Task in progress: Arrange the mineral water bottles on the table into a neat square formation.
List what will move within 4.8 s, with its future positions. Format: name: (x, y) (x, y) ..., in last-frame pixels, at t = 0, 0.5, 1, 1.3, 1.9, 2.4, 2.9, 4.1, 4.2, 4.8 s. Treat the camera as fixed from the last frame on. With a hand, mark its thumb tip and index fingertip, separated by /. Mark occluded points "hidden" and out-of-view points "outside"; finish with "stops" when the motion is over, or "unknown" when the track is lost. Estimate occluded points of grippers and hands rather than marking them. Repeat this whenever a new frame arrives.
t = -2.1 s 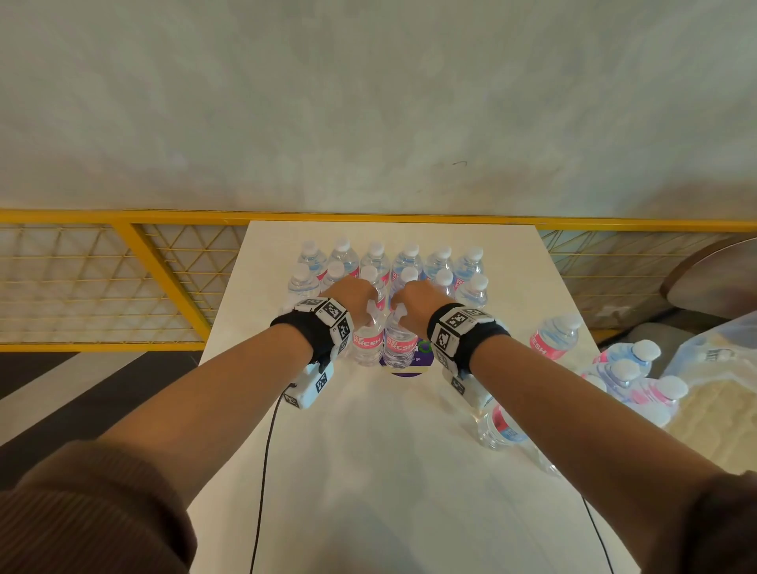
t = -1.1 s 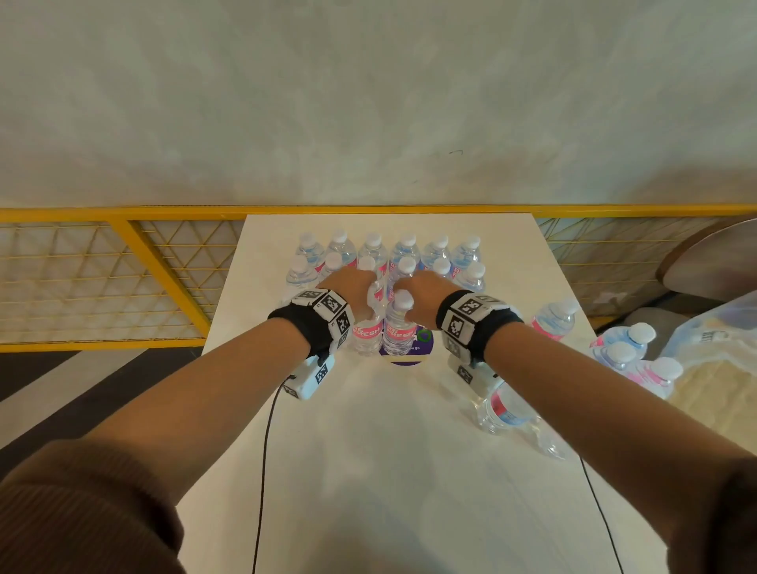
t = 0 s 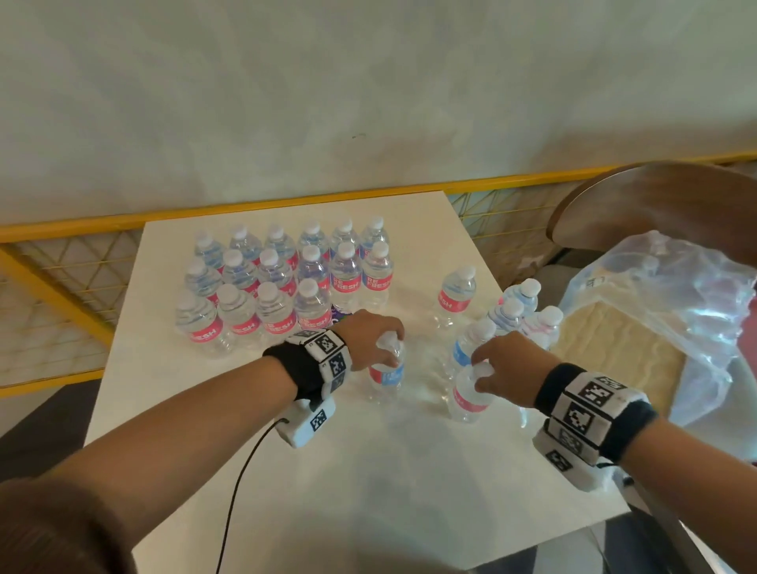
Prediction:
small water bottle with pink and blue label: (386, 369) (339, 347) (352, 326) (350, 316) (352, 318) (351, 317) (349, 315) (349, 300) stops
small water bottle with pink and blue label: (471, 395) (394, 361) (388, 331) (389, 329) (385, 312) (382, 310) (381, 309) (384, 298) stops
small water bottle with pink and blue label: (468, 347) (468, 347) (468, 347) (468, 347) (468, 347) (468, 347) (468, 347) (468, 347) (476, 351) (423, 370)
small water bottle with pink and blue label: hidden hidden hidden hidden (501, 368) (501, 368) (501, 368) (501, 368) (531, 357) (502, 375)
left hand: (399, 361)/(399, 339) (333, 326)/(349, 314) (366, 301)/(340, 299) (362, 287)/(338, 285) (355, 296)/(345, 292) (351, 294)/(347, 292) (347, 290)/(343, 292) (466, 327)/(478, 297) (485, 347)/(501, 317) (430, 359)/(419, 339)
right hand: (473, 380)/(471, 363) (399, 348)/(390, 331) (402, 308)/(381, 307) (387, 312)/(383, 291) (385, 293)/(389, 281) (387, 286)/(373, 277) (386, 289)/(373, 277) (497, 309)/(495, 300) (519, 331)/(519, 322) (488, 362)/(481, 345)

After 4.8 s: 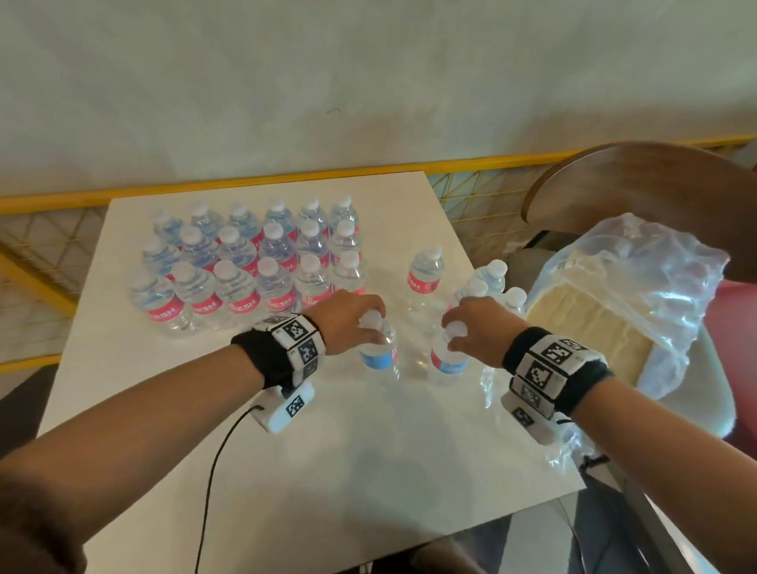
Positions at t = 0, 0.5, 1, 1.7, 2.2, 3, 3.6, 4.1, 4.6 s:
small water bottle with pink and blue label: (378, 349) (212, 367) (191, 356) (169, 347) (161, 347) (154, 345) (149, 343) (150, 341) (141, 346)
small water bottle with pink and blue label: (448, 354) (257, 365) (204, 361) (187, 356) (176, 347) (174, 341) (175, 340) (178, 337) (192, 337)
left hand: (387, 339)/(379, 319) (209, 356)/(205, 339) (166, 352)/(177, 328) (167, 329)/(148, 325) (139, 331)/(153, 309) (132, 332)/(133, 319) (136, 327)/(136, 309) (139, 325)/(139, 305) (153, 313)/(138, 280)
right hand: (446, 342)/(442, 325) (280, 343)/(260, 335) (226, 341)/(217, 336) (191, 338)/(203, 306) (190, 323)/(180, 305) (180, 321)/(174, 299) (179, 315)/(176, 296) (179, 311)/(171, 295) (212, 310)/(204, 285)

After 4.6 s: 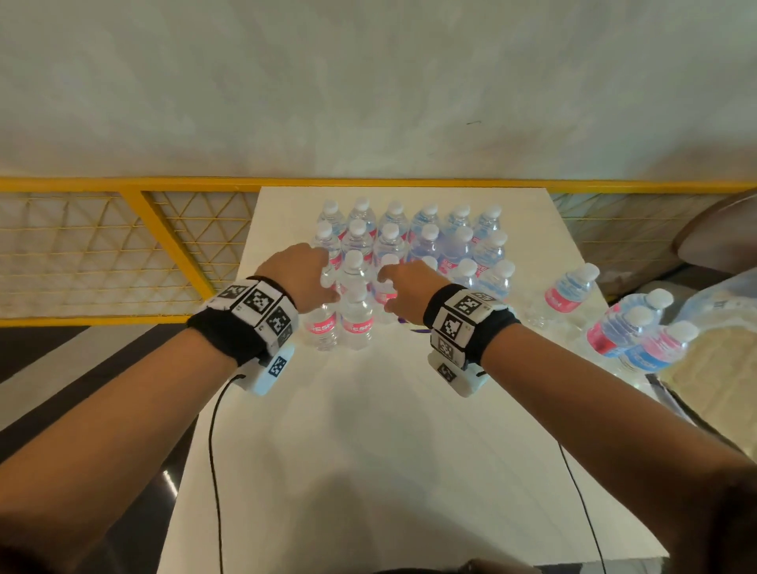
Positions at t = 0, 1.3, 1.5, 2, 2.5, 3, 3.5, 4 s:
small water bottle with pink and blue label: (322, 321) (314, 306) stops
small water bottle with pink and blue label: (615, 334) (586, 344) (521, 356) (410, 341) (401, 335) (396, 325) stops
small water bottle with pink and blue label: (656, 349) (662, 360) (601, 363) (477, 344) (460, 335) (444, 328) (439, 328) (435, 325)
left hand: (341, 294)/(326, 263) (589, 330)/(571, 316) (534, 328)/(511, 322) (424, 312)/(398, 310) (411, 315)/(409, 295) (406, 312)/(403, 296) (402, 301)/(391, 291) (404, 308)/(405, 291)
right hand: (390, 298)/(379, 274) (657, 345)/(647, 326) (599, 346)/(587, 326) (480, 328)/(462, 313) (466, 320)/(456, 300) (435, 308)/(438, 291) (440, 312)/(433, 294) (434, 305)/(441, 296)

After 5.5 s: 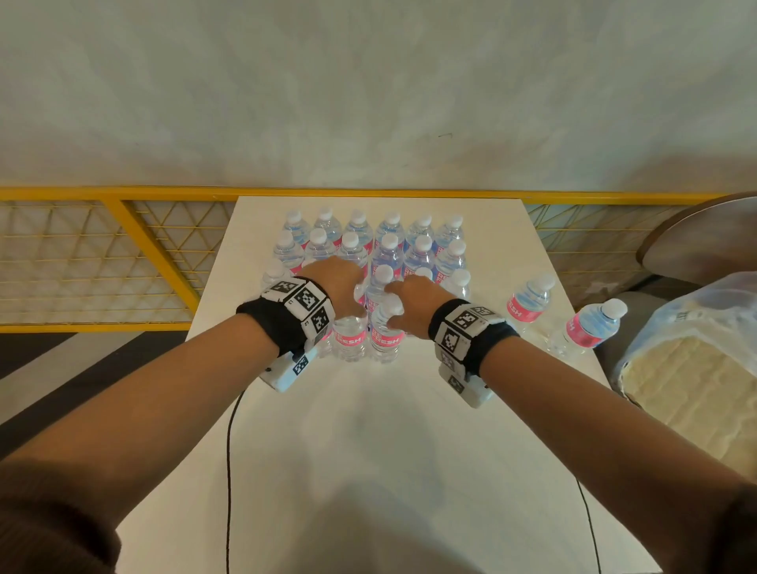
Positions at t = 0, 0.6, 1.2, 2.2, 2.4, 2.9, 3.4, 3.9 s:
small water bottle with pink and blue label: (528, 303) (528, 303) (455, 341) (423, 337) (422, 337) (423, 336) (423, 337) (417, 329)
small water bottle with pink and blue label: (590, 327) (590, 327) (536, 340) (460, 341) (459, 338) (459, 337) stops
left hand: (367, 306)/(358, 286) (539, 299)/(567, 278) (468, 319)/(469, 304) (432, 315)/(433, 307) (433, 316)/(433, 308) (436, 315)/(434, 306) (435, 315)/(434, 306) (441, 293)/(429, 268)
right hand: (390, 317)/(386, 286) (618, 324)/(625, 295) (539, 321)/(538, 305) (468, 321)/(455, 305) (472, 317)/(454, 303) (463, 324)/(463, 306) (460, 321)/(458, 301) (458, 324)/(465, 291)

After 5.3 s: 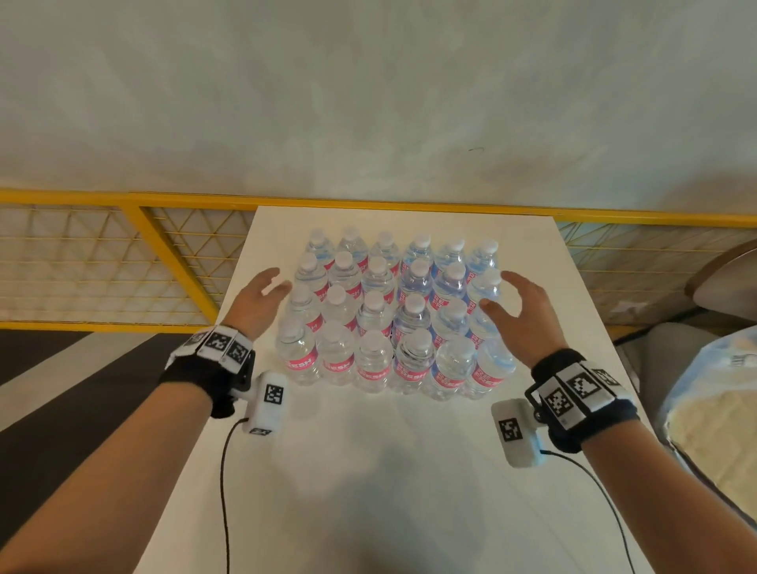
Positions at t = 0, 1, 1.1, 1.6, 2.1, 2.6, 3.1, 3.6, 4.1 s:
small water bottle with pink and blue label: (374, 361) (374, 361) (374, 361) (371, 367) (370, 378) stops
left hand: (286, 280)/(279, 266) (297, 339)/(307, 320) (299, 344)/(307, 317) (379, 343)/(394, 333) (392, 354)/(401, 312) (466, 349)/(481, 338) (465, 344)/(482, 335) (461, 342)/(464, 304) (273, 313)/(285, 320)
right hand: (485, 298)/(502, 272) (333, 339)/(322, 313) (333, 345)/(328, 307) (421, 349)/(410, 324) (456, 344)/(449, 306) (508, 356)/(497, 333) (504, 352)/(496, 333) (505, 355)/(498, 331) (484, 347)/(504, 329)

